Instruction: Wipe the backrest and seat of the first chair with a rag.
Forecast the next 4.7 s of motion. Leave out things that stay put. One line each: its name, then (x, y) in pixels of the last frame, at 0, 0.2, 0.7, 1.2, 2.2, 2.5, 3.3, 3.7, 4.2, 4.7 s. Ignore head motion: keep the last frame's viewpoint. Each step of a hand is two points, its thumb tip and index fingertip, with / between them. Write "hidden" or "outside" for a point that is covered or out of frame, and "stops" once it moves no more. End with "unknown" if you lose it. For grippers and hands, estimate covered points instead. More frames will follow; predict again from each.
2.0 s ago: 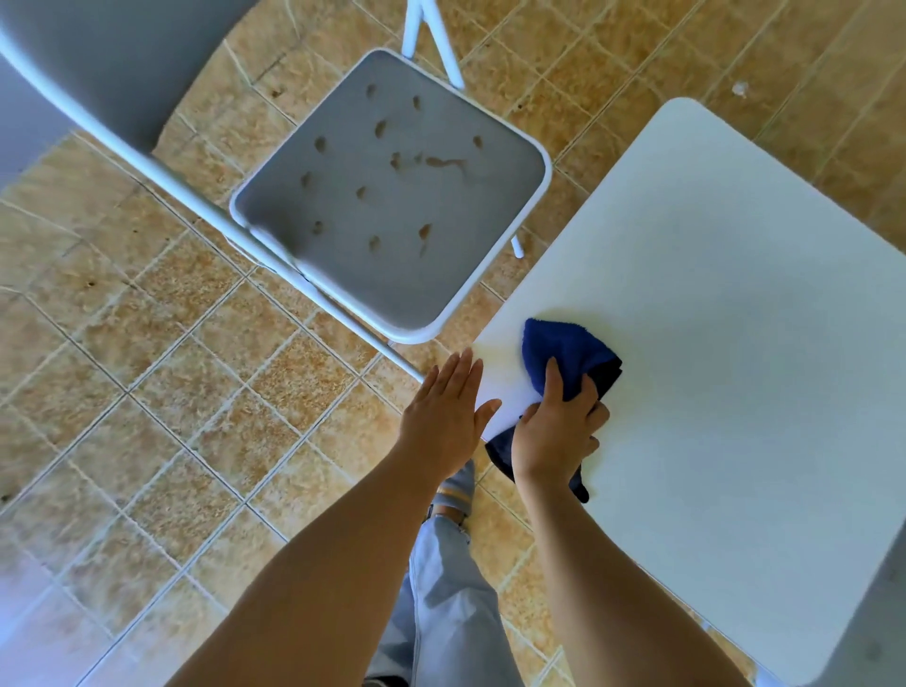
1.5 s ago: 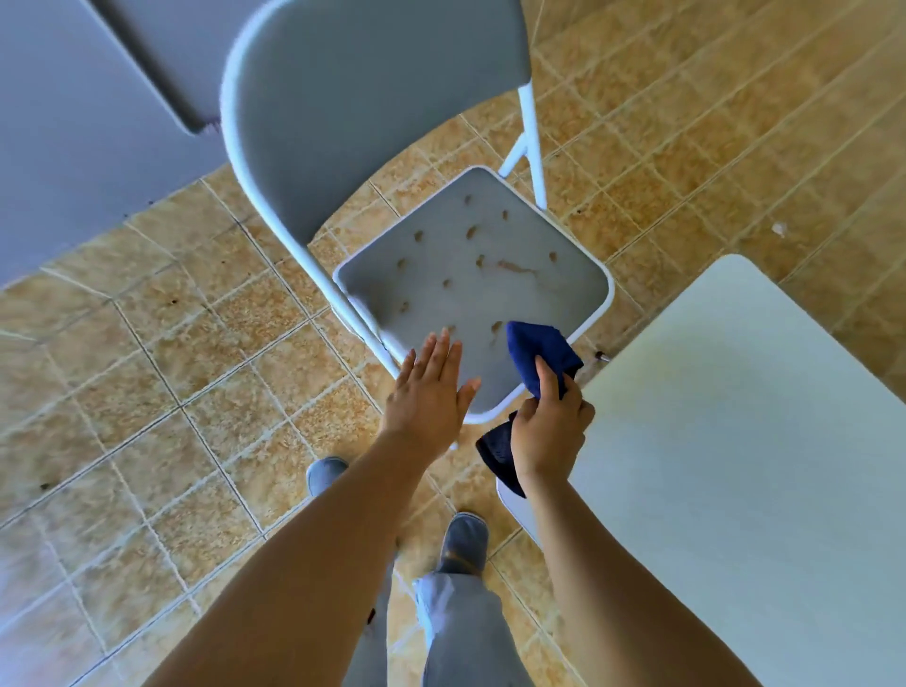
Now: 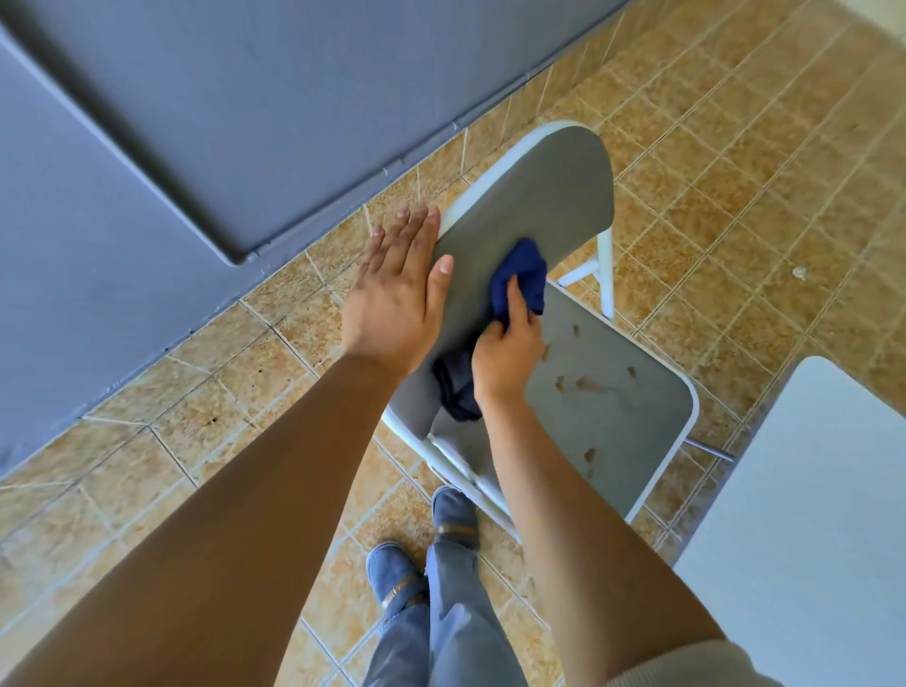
blue and black rag: (504, 300) (504, 232) (530, 196) (562, 183) (603, 204) (550, 225) (469, 322) (440, 409) (451, 378) (495, 309)
left hand: (443, 252)/(425, 213) (443, 230)/(431, 195) (489, 185)/(476, 145) (513, 178)/(499, 131) (512, 177)/(498, 132) (512, 176)/(496, 138) (408, 308)/(402, 255) (406, 303)/(403, 254) (432, 258)/(427, 216) (500, 181)/(489, 151)
right hand: (504, 316)/(512, 270) (491, 284)/(495, 227) (521, 241)/(534, 182) (548, 223)/(561, 169) (601, 215)/(614, 176) (540, 261)/(545, 210) (462, 352)/(476, 300) (436, 435)/(444, 381) (449, 397)/(461, 344) (487, 342)/(490, 287)

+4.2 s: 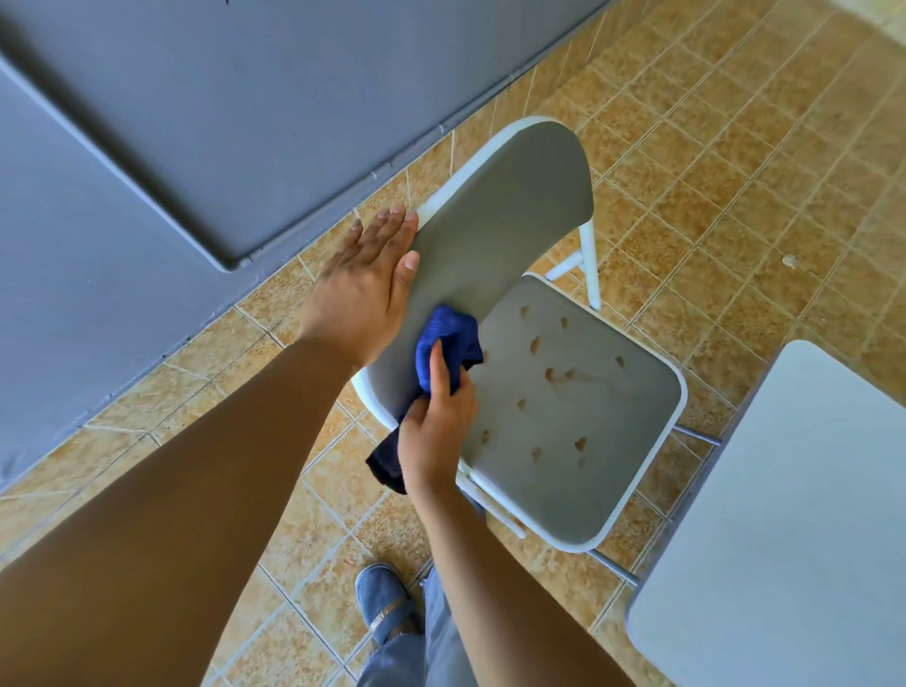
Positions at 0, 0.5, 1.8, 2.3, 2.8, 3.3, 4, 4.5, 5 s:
blue and black rag: (436, 368) (477, 298) (564, 221) (473, 292) (498, 463) (545, 450) (578, 442) (558, 387) (563, 351)
left hand: (408, 249)/(405, 211) (472, 175)/(463, 147) (485, 182)/(467, 136) (433, 251)/(422, 203) (454, 437)/(429, 390) (527, 498)/(491, 462) (529, 471)/(490, 462) (533, 470)/(495, 457) (548, 470)/(520, 442)
right hand: (435, 386)/(444, 335) (469, 331)/(471, 278) (558, 230)/(576, 195) (460, 327)/(472, 273) (511, 504)/(493, 455) (555, 492)/(530, 456) (606, 474)/(575, 449) (570, 421)/(545, 395) (559, 388)/(541, 359)

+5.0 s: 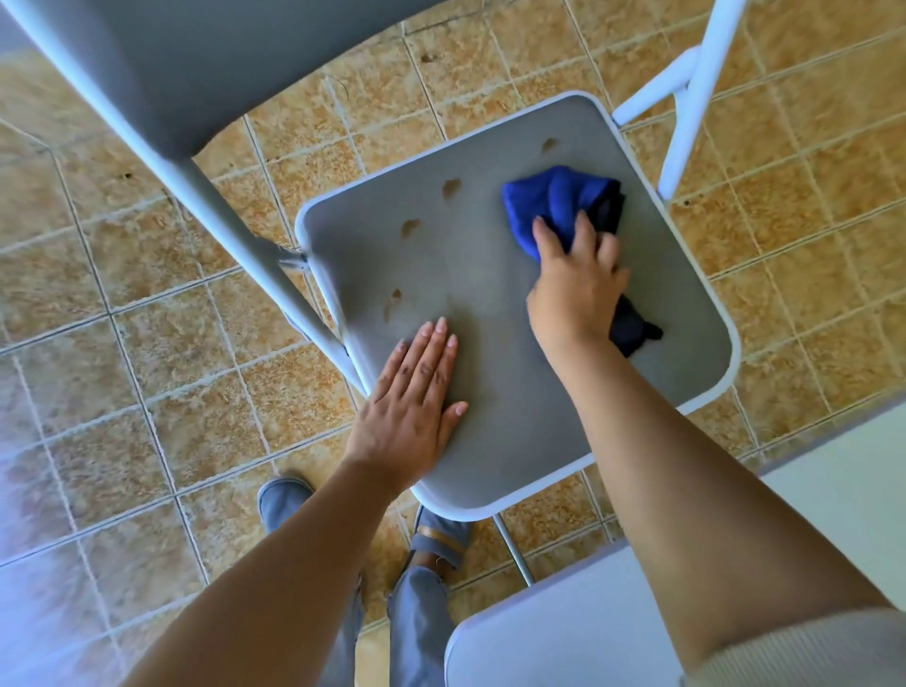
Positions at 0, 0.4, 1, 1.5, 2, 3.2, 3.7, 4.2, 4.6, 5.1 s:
blue and black rag: (573, 229) (597, 275) (580, 222) (487, 277) (424, 268) (534, 263) (636, 272) (672, 321) (558, 216) (656, 288)
left hand: (455, 392)/(437, 334) (457, 386)/(441, 328) (456, 387)/(442, 329) (437, 403)/(417, 347) (423, 416)/(370, 358) (432, 251)/(431, 206) (452, 234)/(458, 186) stops
right hand: (539, 287)/(533, 230) (599, 315)/(586, 263) (574, 264)/(563, 214) (509, 323)/(470, 284) (446, 329)/(409, 286) (497, 331)/(509, 264) (578, 305)/(623, 253) (616, 343)/(660, 300) (529, 272)/(542, 218) (598, 314)/(636, 270)

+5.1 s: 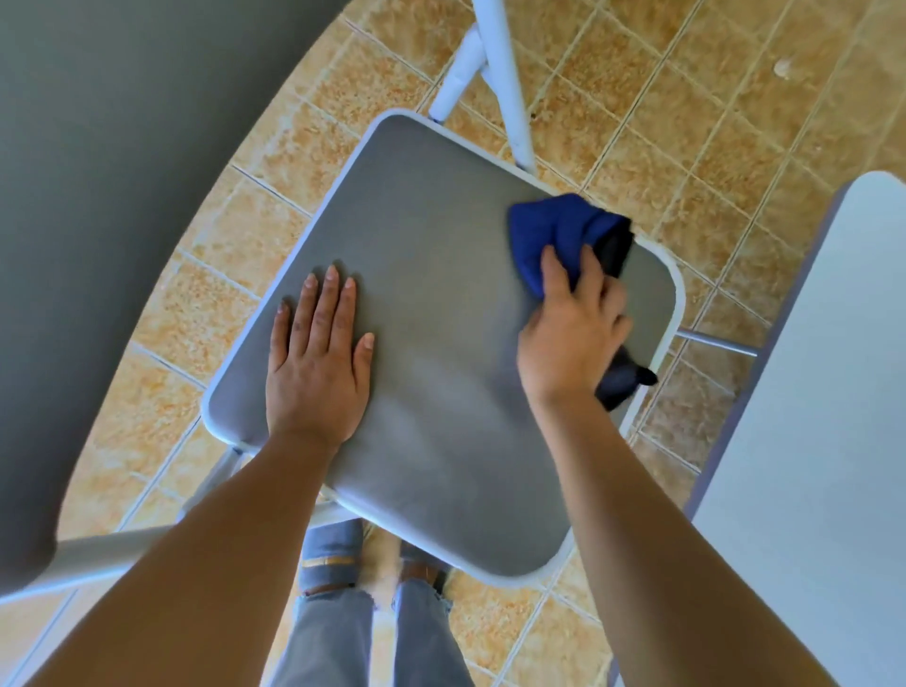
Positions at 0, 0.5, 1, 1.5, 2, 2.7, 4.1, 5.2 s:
blue and black rag: (578, 263) (576, 434) (513, 530) (477, 462) (539, 306) (505, 263) (460, 340) (309, 301)
left hand: (360, 332)/(337, 280) (366, 343)/(337, 294) (367, 379)/(350, 330) (369, 382)/(350, 331) (398, 392)/(357, 348) (402, 396)/(362, 353) (401, 431)/(342, 406) (406, 461)/(348, 435)
right hand: (542, 316)/(549, 256) (540, 490)/(548, 424) (509, 598)/(497, 534) (476, 538)/(464, 469) (516, 358)/(515, 293) (495, 334)/(478, 272) (511, 389)/(460, 349) (348, 336)/(290, 310)

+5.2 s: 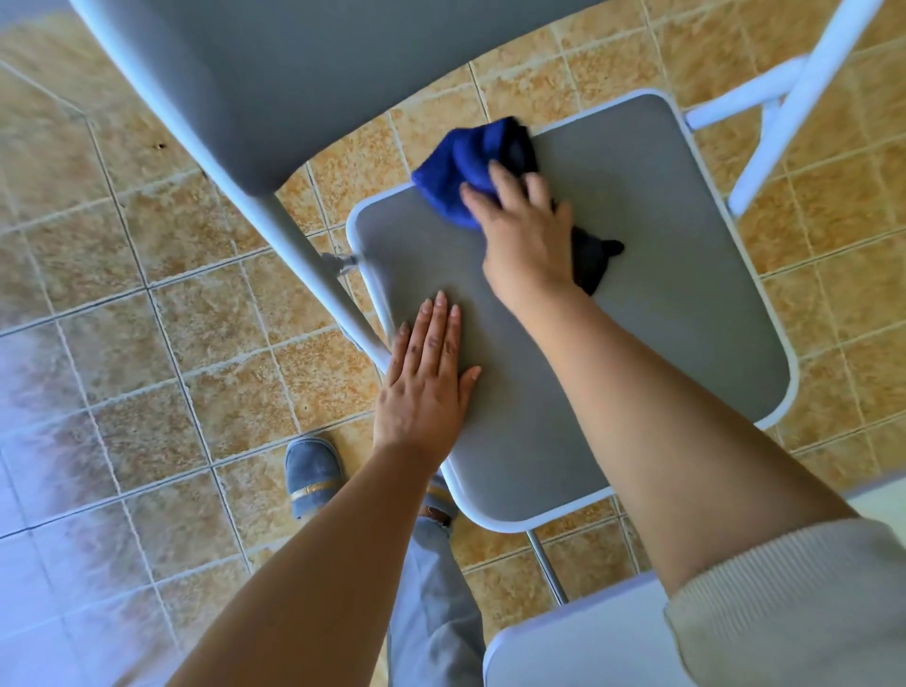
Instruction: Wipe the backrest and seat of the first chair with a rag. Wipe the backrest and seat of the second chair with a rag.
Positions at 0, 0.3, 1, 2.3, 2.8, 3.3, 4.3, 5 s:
blue and black rag: (493, 187) (534, 282) (745, 329) (650, 245) (477, 297) (420, 495) outside outside
left hand: (468, 360)/(442, 307) (462, 369)/(435, 316) (494, 350)/(474, 295) (473, 367)/(447, 312) (431, 400)/(406, 344) (355, 458)/(339, 382) unknown
right hand: (498, 236)/(473, 185) (568, 323)/(527, 281) (707, 385)/(726, 322) (633, 291)/(630, 234) (486, 349)/(456, 300) (396, 548)/(406, 481) outside outside

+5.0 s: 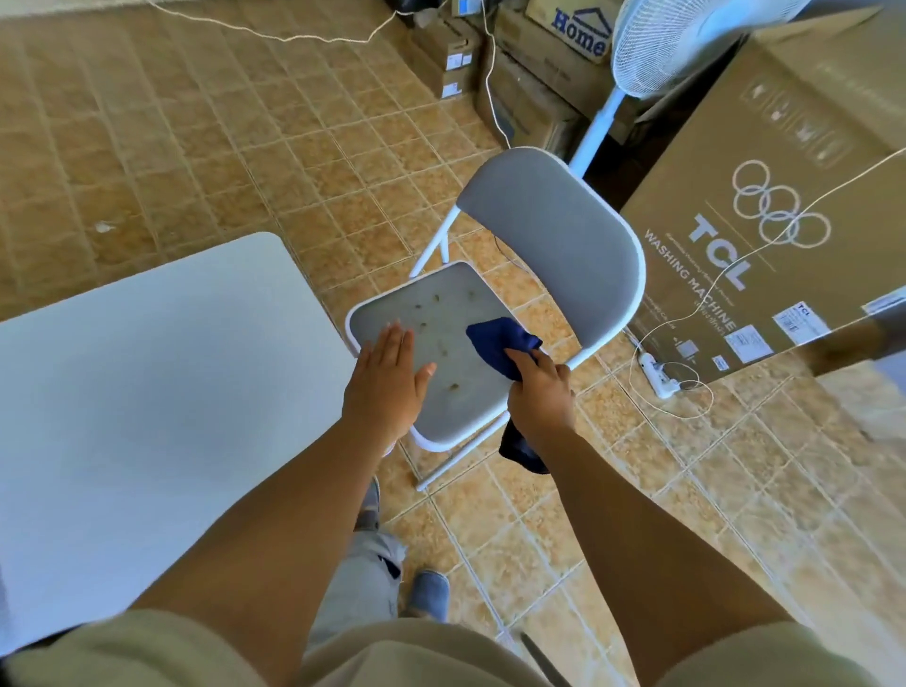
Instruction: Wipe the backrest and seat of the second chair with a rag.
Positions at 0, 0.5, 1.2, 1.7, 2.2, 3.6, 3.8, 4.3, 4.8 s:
blue and black rag: (510, 361) (547, 243) (541, 222) (540, 233) (562, 262) (553, 256) (577, 208) (532, 237) (549, 265)
left hand: (427, 359)/(406, 323) (479, 240)/(467, 213) (493, 196)/(481, 179) (499, 197)/(489, 180) (524, 209)/(514, 187) (496, 202)/(489, 179) (493, 201)/(488, 177) (493, 200)/(487, 176) (518, 218)/(515, 193)
right hand: (530, 384)/(514, 347) (559, 261)/(550, 230) (540, 238)/(535, 227) (539, 255)/(533, 237) (556, 275)/(550, 266) (546, 277)/(541, 258) (569, 233)/(565, 207) (530, 262)/(525, 243) (539, 290)/(536, 272)

